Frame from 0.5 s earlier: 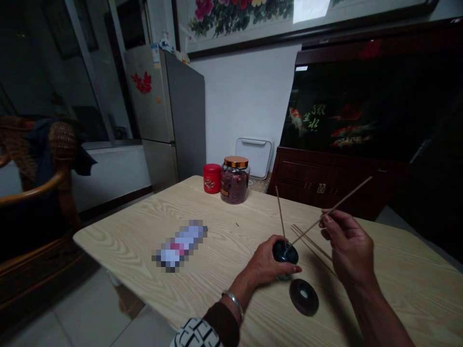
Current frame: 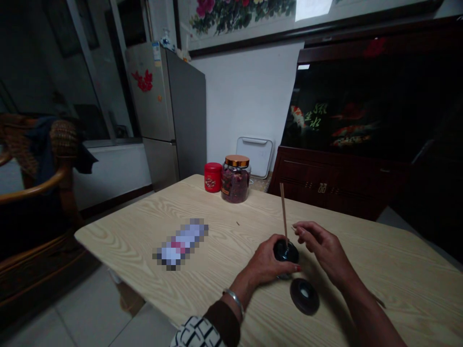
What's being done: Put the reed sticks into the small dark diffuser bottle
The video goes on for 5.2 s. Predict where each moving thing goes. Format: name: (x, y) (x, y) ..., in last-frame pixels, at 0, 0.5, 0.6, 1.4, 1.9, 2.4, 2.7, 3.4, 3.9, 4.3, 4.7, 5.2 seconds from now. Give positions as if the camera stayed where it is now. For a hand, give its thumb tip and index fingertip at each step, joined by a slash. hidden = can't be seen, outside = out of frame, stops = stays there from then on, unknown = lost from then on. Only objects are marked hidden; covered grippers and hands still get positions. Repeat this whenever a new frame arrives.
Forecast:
thin reed stick: hidden hidden hidden (347, 213) (319, 210) (302, 213) stops
thin reed stick: hidden hidden hidden hidden hidden hidden hidden (352, 223) (340, 210) (308, 212) stops
right hand: (301, 229)/(297, 228) (323, 256)/(323, 261) (323, 255)/(323, 261) (340, 220)/(342, 216) (311, 222)/(311, 219) (332, 243)/(330, 244) (327, 252)/(326, 256) (351, 225)/(352, 225) (326, 221)/(328, 222) (306, 230)/(304, 232) (328, 252)/(326, 253) (326, 254)/(324, 256)

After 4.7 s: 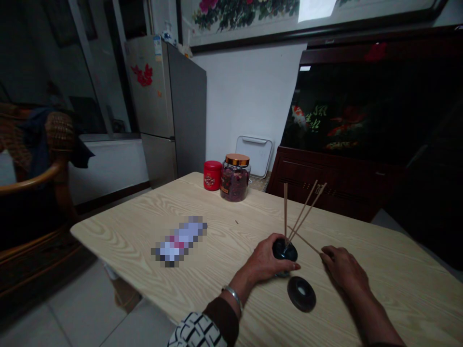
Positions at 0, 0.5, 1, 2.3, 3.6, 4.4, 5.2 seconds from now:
small dark diffuser bottle: (284, 254) (284, 254) (285, 254) (284, 254) (285, 254) (284, 253) (289, 229)
bunch of reed sticks: hidden hidden hidden hidden hidden (292, 205) (300, 190)
thin reed stick: hidden hidden (330, 266) (312, 249) (351, 214) hidden hidden
left hand: (301, 271)/(288, 242) (301, 271)/(288, 242) (302, 272)/(289, 243) (302, 271)/(288, 242) (302, 271)/(288, 243) (300, 271)/(288, 239) (292, 266)/(275, 227)
right hand: (325, 252)/(323, 252) (323, 253)/(321, 255) (353, 229)/(357, 226) (325, 257)/(324, 260) (336, 222)/(341, 219) (292, 235)/(292, 234) (286, 224)/(291, 217)

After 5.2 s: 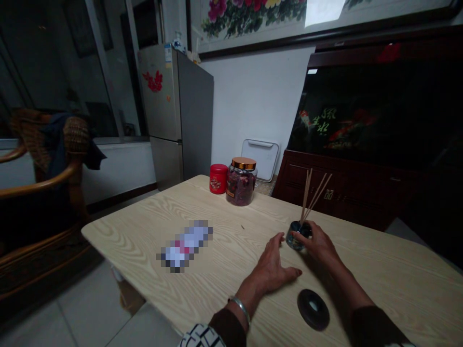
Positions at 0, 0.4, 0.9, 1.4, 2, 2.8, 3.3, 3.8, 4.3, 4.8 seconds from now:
small dark diffuser bottle: (298, 236) (298, 229) (309, 233) (309, 233) (309, 233) (299, 227) (300, 256) stops
round black lid: (313, 308) (313, 308) (313, 308) (313, 308) (313, 308) (313, 308) (313, 308) (313, 308) (312, 307) (324, 233)
bunch of reed sticks: (310, 196) (311, 191) (323, 191) (323, 191) (323, 191) (314, 190) (340, 200) (337, 262) (348, 272) (348, 272)
left hand: (302, 277)/(283, 234) (301, 273)/(292, 244) (290, 268)/(293, 265) (306, 195)/(299, 156) (303, 228)/(298, 186) (290, 245)/(284, 229) (307, 273)/(302, 243) stops
right hand: (295, 231)/(300, 223) (300, 231)/(306, 226) (323, 264)/(328, 276) outside/(448, 148) outside/(422, 192) (293, 225)/(298, 216) (318, 214)/(308, 223) (351, 279)/(351, 282) (320, 308)/(314, 281) (326, 235)/(328, 224)

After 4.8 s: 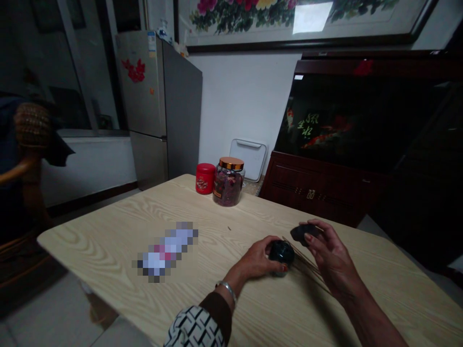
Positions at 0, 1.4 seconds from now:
round black lid: (305, 233) (288, 242)

